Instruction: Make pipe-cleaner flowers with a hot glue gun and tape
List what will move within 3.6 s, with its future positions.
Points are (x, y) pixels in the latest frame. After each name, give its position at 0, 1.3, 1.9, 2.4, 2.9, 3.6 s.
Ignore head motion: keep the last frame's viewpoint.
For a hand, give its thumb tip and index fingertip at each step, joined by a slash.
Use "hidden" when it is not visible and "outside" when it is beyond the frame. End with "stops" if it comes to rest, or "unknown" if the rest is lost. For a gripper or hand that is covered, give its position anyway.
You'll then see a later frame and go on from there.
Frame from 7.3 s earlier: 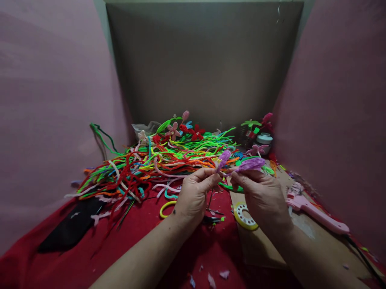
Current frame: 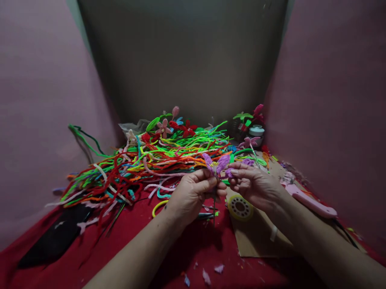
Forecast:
purple pipe-cleaner flower on a stem: (215, 167) (211, 163) (187, 150) (191, 152) stops
pink hot glue gun: (303, 197) hidden (249, 161) (246, 166) (246, 168) (249, 170)
purple pipe-cleaner petal: (223, 162) (218, 158) (192, 143) (197, 145) (198, 146) (199, 147)
purple pipe-cleaner petal: (230, 171) (229, 172) (203, 155) (205, 158) stops
left hand: (220, 179)/(220, 179) (215, 175)/(214, 176) (193, 161)/(188, 161) (196, 163)/(191, 163) (198, 164)/(193, 164) (199, 164)/(193, 165)

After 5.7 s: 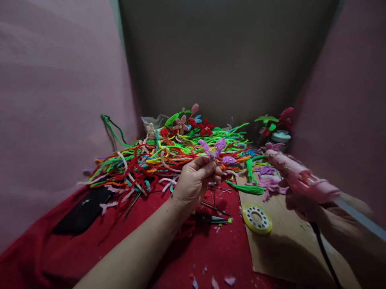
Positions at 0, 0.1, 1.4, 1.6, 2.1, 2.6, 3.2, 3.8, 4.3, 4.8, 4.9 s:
purple pipe-cleaner flower on a stem: (213, 152) (213, 151) (228, 161) (229, 162) (234, 164) (237, 166) (239, 168) (244, 173) (241, 170) (247, 175) (247, 175)
pink hot glue gun: hidden (306, 190) (351, 226) stops
purple pipe-cleaner petal: (220, 146) (220, 146) (236, 155) (238, 155) hidden hidden hidden hidden hidden hidden hidden
purple pipe-cleaner petal: (229, 160) (229, 160) (256, 171) (257, 166) (260, 168) (252, 166) (253, 168) (261, 175) (257, 169) hidden hidden
left hand: (218, 164)/(212, 164) (218, 164)/(212, 163) (235, 178)/(227, 174) (236, 180)/(231, 175) (237, 180)/(234, 179) (237, 181)/(233, 178) (242, 185)/(234, 183) (241, 194)/(239, 190) (241, 189)/(235, 188) (248, 193)/(240, 192) (247, 193)/(242, 192)

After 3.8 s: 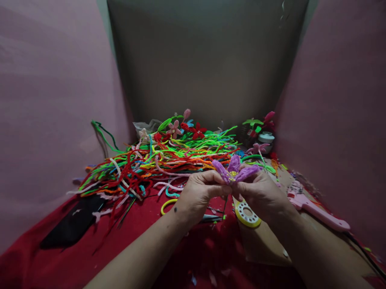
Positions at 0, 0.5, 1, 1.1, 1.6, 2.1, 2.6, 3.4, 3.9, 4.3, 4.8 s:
purple pipe-cleaner flower on a stem: (233, 172) (230, 169) (236, 173) (235, 173) (234, 174) (232, 173) (221, 165) (216, 163) (218, 165) (228, 169) (225, 166)
pink hot glue gun: (312, 208) (312, 208) (312, 208) (312, 208) (312, 208) (312, 208) (312, 208) (312, 208) (308, 204) (307, 202) (306, 201)
purple pipe-cleaner petal: hidden hidden hidden hidden hidden hidden hidden hidden (251, 170) (243, 174) (240, 173)
left hand: (232, 191)/(230, 187) (231, 186)/(226, 185) (237, 189)/(231, 189) (236, 189)/(233, 189) (235, 192)/(238, 190) (235, 192)/(235, 193) (227, 178)/(227, 180) (223, 175)/(222, 176) (224, 178)/(224, 175) (235, 188)/(234, 188) (230, 182)/(227, 183)
right hand: (232, 185)/(236, 183) (231, 184)/(234, 182) (243, 171)/(240, 175) (243, 172)/(241, 175) (243, 173)/(243, 179) (243, 173)/(241, 181) (264, 163)/(260, 165) (261, 159)/(262, 159) (255, 166)/(259, 166) (245, 174)/(247, 171) (310, 205)/(303, 193)

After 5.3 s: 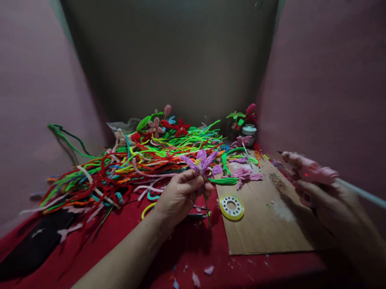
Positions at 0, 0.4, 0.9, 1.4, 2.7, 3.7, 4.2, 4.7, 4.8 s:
purple pipe-cleaner flower on a stem: (201, 164) (174, 150) (176, 151) stops
pink hot glue gun: (309, 172) (244, 143) (231, 173) (230, 173) (231, 173) (232, 173) (232, 173) (254, 175) (273, 181)
purple pipe-cleaner petal: (217, 169) (191, 152) (190, 154) (192, 155) (191, 156) (189, 156) (191, 156) (193, 155) (194, 155)
left hand: (205, 179)/(202, 181) (181, 163)/(181, 165) (183, 162)/(182, 166) (185, 163)/(184, 167) stops
right hand: (299, 179)/(292, 168) (239, 157)/(234, 159) (225, 188)/(221, 183) (223, 186)/(221, 186) (225, 186)/(222, 186) unknown

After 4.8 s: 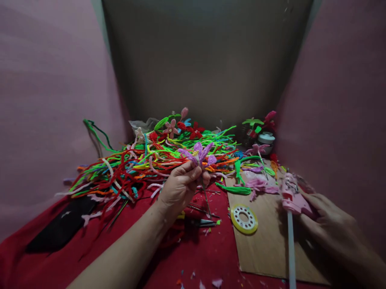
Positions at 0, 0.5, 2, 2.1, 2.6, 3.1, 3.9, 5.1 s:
purple pipe-cleaner flower on a stem: (197, 155) (202, 157) (215, 167) (215, 167) (216, 168) (217, 168) (221, 169) (224, 170)
pink hot glue gun: (294, 197) (303, 206) (315, 217) stops
purple pipe-cleaner petal: (212, 160) (218, 162) (230, 170) (230, 170) (230, 169) (230, 168) (234, 169) hidden
left hand: (203, 169)/(200, 172) (207, 172)/(206, 175) (216, 182)/(213, 185) (217, 184)/(212, 187) (218, 183)/(212, 187) (222, 185)/(217, 187) (220, 183)/(217, 190) (222, 189)/(222, 195)
right hand: (296, 209)/(291, 195) (298, 208)/(292, 201) (217, 181)/(214, 178) (217, 181)/(216, 183) (220, 184)/(217, 187) (222, 184)/(216, 189) (220, 181)/(210, 183) (229, 177)/(235, 195)

